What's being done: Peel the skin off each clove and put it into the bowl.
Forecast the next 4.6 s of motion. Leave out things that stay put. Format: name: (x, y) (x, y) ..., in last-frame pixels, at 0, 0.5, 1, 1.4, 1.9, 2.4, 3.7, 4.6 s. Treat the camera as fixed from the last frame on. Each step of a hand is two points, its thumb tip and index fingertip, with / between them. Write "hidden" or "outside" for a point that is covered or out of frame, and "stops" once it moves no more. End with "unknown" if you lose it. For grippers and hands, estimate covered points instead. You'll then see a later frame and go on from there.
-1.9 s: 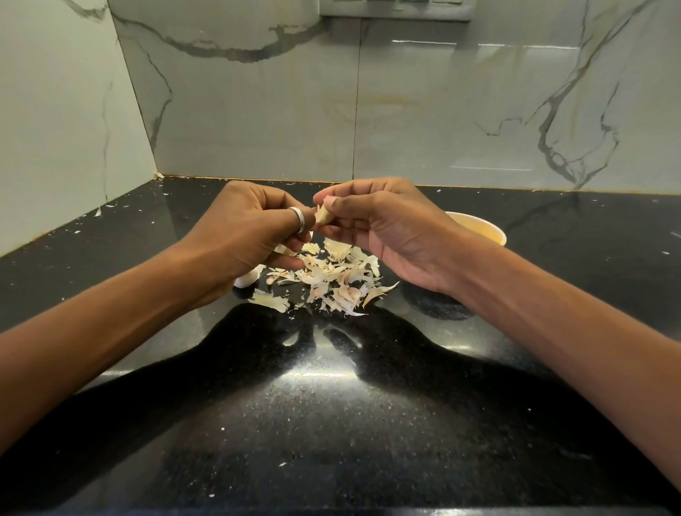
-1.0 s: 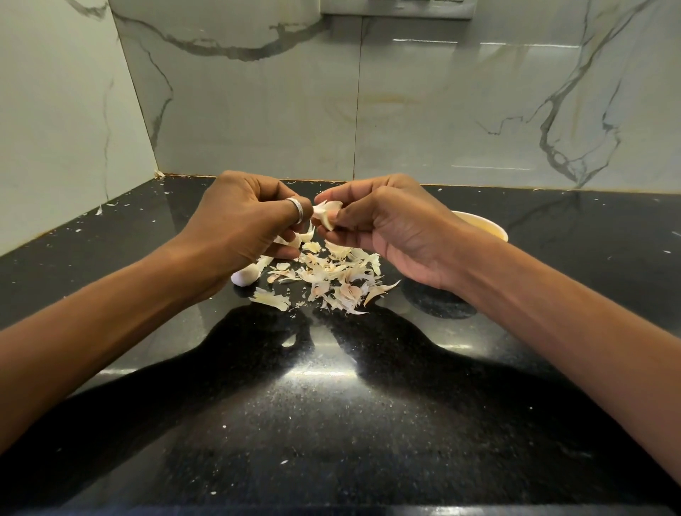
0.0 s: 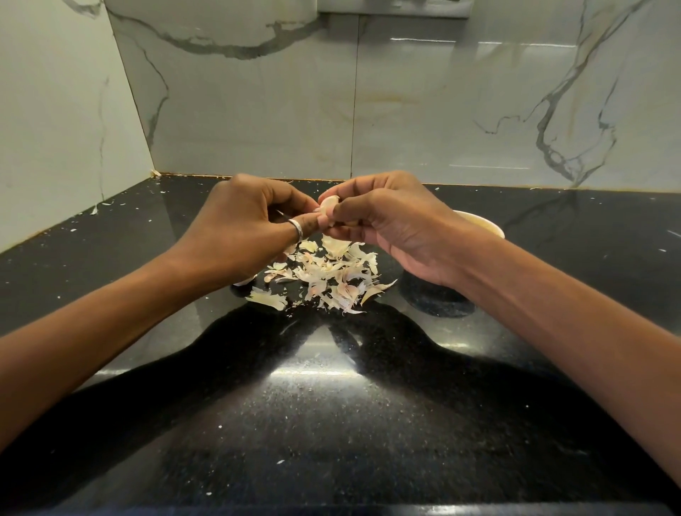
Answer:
garlic clove: (329, 209) (328, 214) (326, 224) (328, 231) (333, 223) (325, 223) (325, 223) (320, 226)
left hand: (328, 219)/(325, 210) (315, 214)/(317, 214) (298, 201)/(301, 205) (308, 203)/(298, 212) (313, 223)/(323, 215) (327, 222)/(325, 209) (321, 218)/(319, 212) (305, 225)/(314, 226)
right hand: (331, 220)/(323, 210) (331, 221)/(321, 221) (327, 225)/(319, 230) (331, 235)/(322, 241) (331, 224)/(329, 227) (321, 231)/(327, 226) (325, 228)/(328, 225) (311, 232)/(318, 222)

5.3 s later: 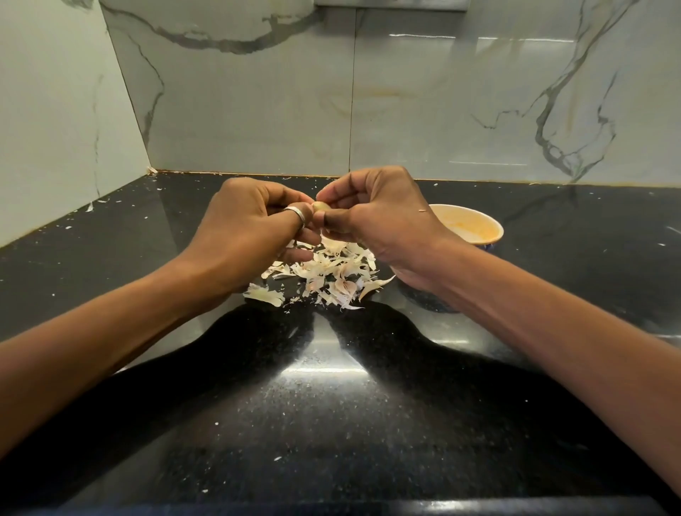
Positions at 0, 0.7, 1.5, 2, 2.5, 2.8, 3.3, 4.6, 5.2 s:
garlic clove: (320, 209) (319, 214) (314, 221) (325, 201) (326, 197) (324, 199) (323, 203) (325, 204) (318, 212)
left hand: (307, 209)/(317, 210) (304, 208)/(312, 218) (299, 213)/(309, 220) (300, 199)/(300, 222) (319, 212)/(321, 210) (316, 214)/(317, 213) (302, 201)/(302, 203) (328, 209)/(317, 205) (300, 196)/(295, 200)
right hand: (316, 222)/(321, 208) (314, 223)/(316, 207) (310, 225)/(309, 215) (325, 212)/(323, 197) (323, 209)/(325, 197) (322, 210)/(324, 205) (327, 211)/(320, 203) (333, 210)/(318, 205) (325, 219)/(310, 212)

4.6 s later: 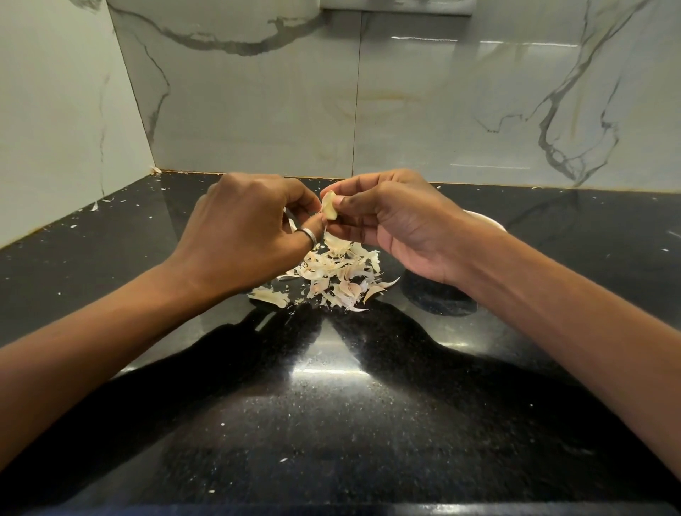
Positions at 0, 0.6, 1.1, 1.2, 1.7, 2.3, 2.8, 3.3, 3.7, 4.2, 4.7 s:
left hand: (334, 212)/(323, 207) (306, 198)/(301, 202) (295, 178)/(291, 181) (315, 194)/(307, 190) (333, 212)/(316, 196) (321, 213)/(309, 212) (303, 200)/(296, 197) (319, 213)/(308, 207) (310, 212)/(305, 206) (329, 209)/(320, 202) (323, 211)/(318, 206)
right hand: (338, 212)/(323, 207) (330, 221)/(315, 214) (335, 220)/(318, 214) (334, 217)/(320, 212) (333, 220)/(319, 215) (325, 221)/(313, 216) (330, 220)/(316, 214) (333, 216)/(323, 207) (335, 211)/(324, 202) (332, 212)/(321, 205) (325, 219)/(314, 212)

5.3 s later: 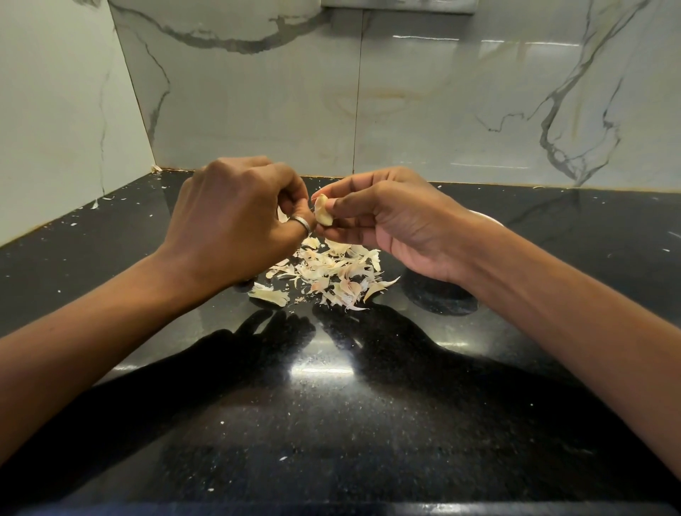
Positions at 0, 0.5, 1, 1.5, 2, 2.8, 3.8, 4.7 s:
garlic clove: (322, 211) (324, 211) (321, 216) (325, 214) (327, 215) (328, 218) (334, 202) (325, 209)
left hand: (315, 206)/(307, 204) (326, 210)/(318, 205) (315, 210)/(305, 208) (300, 200)/(292, 197) (325, 201)/(315, 201) (309, 214)/(307, 210) (309, 199)/(310, 190) (323, 201)/(313, 211)
right hand: (329, 217)/(316, 211) (327, 214)/(316, 211) (325, 222)/(313, 216) (333, 219)/(317, 214) (331, 218)/(322, 213) (339, 225)/(322, 212) (339, 204)/(330, 197) (325, 214)/(317, 201)

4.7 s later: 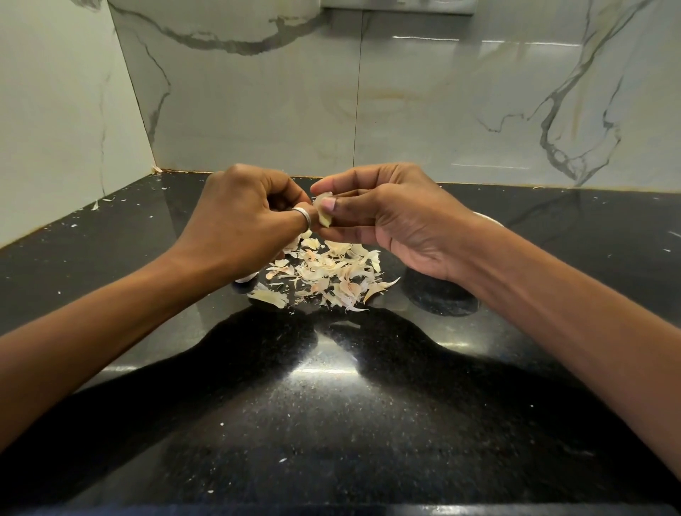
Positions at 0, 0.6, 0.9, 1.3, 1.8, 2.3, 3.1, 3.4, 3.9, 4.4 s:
garlic clove: (325, 210) (329, 214) (331, 207) (329, 197) (321, 201) (328, 204) (327, 214) (325, 218) (330, 224) (338, 209)
left hand: (323, 202)/(313, 211) (289, 176)/(289, 186) (312, 200)/(312, 194) (328, 208)/(326, 205) (313, 207)/(312, 211) (311, 202)/(311, 206) (307, 198)/(303, 201) (304, 197)/(303, 200) (300, 194)/(313, 170) (331, 215)/(327, 204)
right hand: (325, 215)/(317, 202) (333, 219)/(314, 208) (336, 210)/(324, 202) (334, 197)/(334, 200) (328, 199)/(329, 201) (338, 208)/(332, 203) (333, 222)/(325, 203) (334, 226)/(323, 208) (338, 230)/(329, 205) (336, 220)/(329, 200)

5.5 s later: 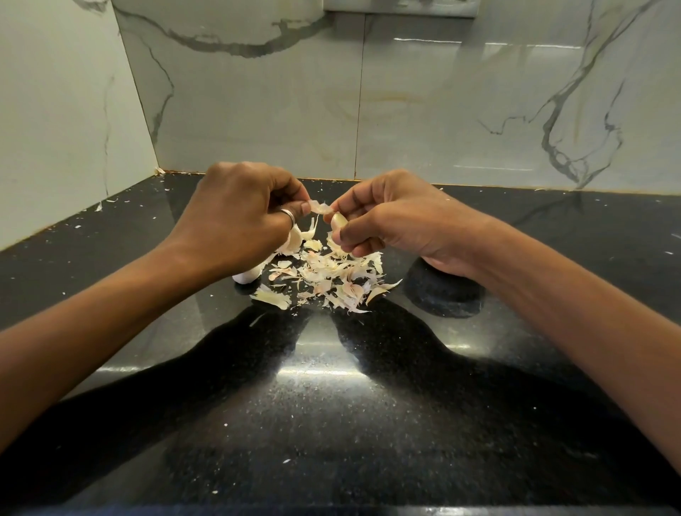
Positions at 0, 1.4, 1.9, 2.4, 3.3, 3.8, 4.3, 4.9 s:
garlic clove: (338, 227) (338, 227) (336, 219) (331, 216) (331, 212) (331, 213) (331, 209) (334, 209)
left hand: (304, 202)/(307, 200) (307, 205)/(306, 201) (332, 217)/(328, 224) (318, 218)/(324, 223) (317, 218)/(321, 224) (316, 217)/(324, 227) (316, 208)/(320, 211) (332, 218)/(330, 214)
right hand: (344, 245)/(334, 232) (338, 251)/(331, 231) (324, 246)/(332, 223) (325, 238)/(331, 219) (324, 233)/(336, 218) (326, 232)/(336, 218) (332, 206)/(330, 209) (331, 200)/(337, 208)

